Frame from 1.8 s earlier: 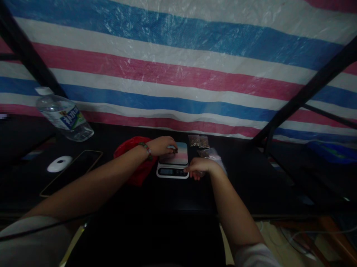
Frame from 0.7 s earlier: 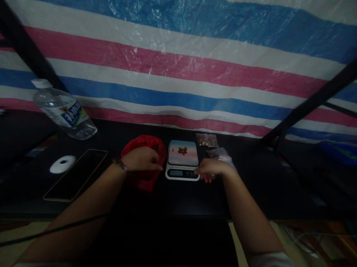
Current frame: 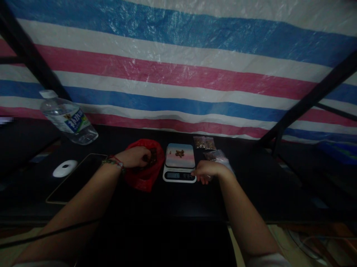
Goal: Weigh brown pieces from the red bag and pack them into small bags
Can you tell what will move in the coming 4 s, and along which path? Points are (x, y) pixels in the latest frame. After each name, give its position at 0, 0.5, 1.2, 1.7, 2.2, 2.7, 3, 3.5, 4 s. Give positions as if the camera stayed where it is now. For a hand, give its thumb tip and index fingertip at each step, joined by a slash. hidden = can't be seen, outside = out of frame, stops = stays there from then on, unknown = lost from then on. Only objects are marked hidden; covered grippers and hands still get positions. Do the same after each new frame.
left hand: (145, 163)/(148, 162) (147, 163)/(150, 163) (180, 157)/(181, 160) (179, 155)/(182, 158) (180, 155)/(182, 158) (171, 150)/(174, 152) (156, 153)/(159, 154) (171, 156)/(174, 159) (173, 156)/(172, 158)

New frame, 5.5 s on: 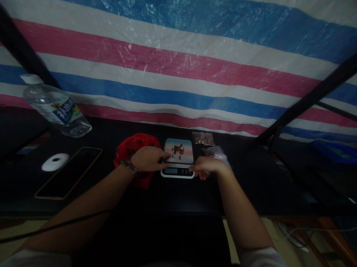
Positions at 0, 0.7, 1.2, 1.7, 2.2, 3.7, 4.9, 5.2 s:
small clear zip bag: hidden hidden hidden hidden hidden hidden (203, 150) (191, 150)
left hand: (169, 165)/(169, 160) (165, 155)/(162, 154) (156, 159)/(150, 164) (145, 159)/(148, 157) (145, 159)/(146, 159) (167, 172)/(159, 169) (188, 166)/(190, 155) (183, 164)/(182, 147)
right hand: (188, 171)/(196, 177) (188, 171)/(197, 177) (188, 170)/(197, 177) (188, 171)/(197, 177) (187, 171)/(197, 177) (188, 174)/(196, 178) (202, 150)/(201, 145) (193, 155)/(191, 145)

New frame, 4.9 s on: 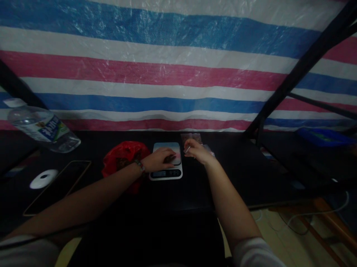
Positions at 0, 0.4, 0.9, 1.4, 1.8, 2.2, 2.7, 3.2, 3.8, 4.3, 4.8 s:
small heap of brown pieces: (169, 158) (164, 158) (165, 158) (164, 153) (168, 150) hidden hidden hidden hidden hidden hidden
small clear zip bag: (188, 150) (177, 151) (175, 156) (173, 153) (172, 151) (181, 146) (175, 150) (176, 149) (173, 151) (169, 153) (169, 153)
left hand: (175, 167)/(176, 157) (170, 166)/(169, 150) (167, 161)/(169, 159) (167, 156)/(169, 153) (172, 148)/(175, 144) (164, 158)/(166, 152) (170, 154)/(173, 154) (166, 144)/(170, 143) (131, 164)/(134, 168) (140, 165)/(145, 155) (136, 161)/(140, 161)
right hand: (186, 150)/(185, 145) (179, 156)/(177, 147) (175, 160)/(172, 154) (171, 159)/(169, 150) (169, 155)/(169, 147) (178, 150)/(178, 141) (176, 155)/(171, 148) (174, 152)/(174, 143) (172, 153)/(173, 145) (172, 154)/(173, 142) (176, 150)/(176, 141)

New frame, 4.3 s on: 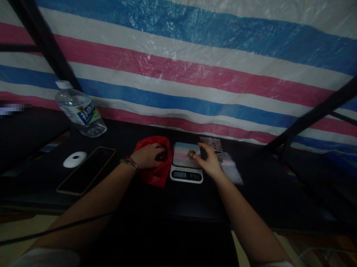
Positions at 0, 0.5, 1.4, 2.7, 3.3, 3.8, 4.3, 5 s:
left hand: (162, 162)/(166, 152) (158, 157)/(161, 157) (156, 161)/(164, 153) (194, 152)/(196, 152) (195, 154)/(198, 152) (189, 143)/(189, 144) (164, 154)/(165, 153) (162, 160)/(165, 160)
right hand: (195, 156)/(198, 144) (199, 153)/(201, 144) (192, 158)/(193, 145) (190, 158)/(191, 148) (190, 157)/(191, 148) (192, 156)/(192, 147) (192, 156)/(193, 148) (202, 151)/(202, 143)

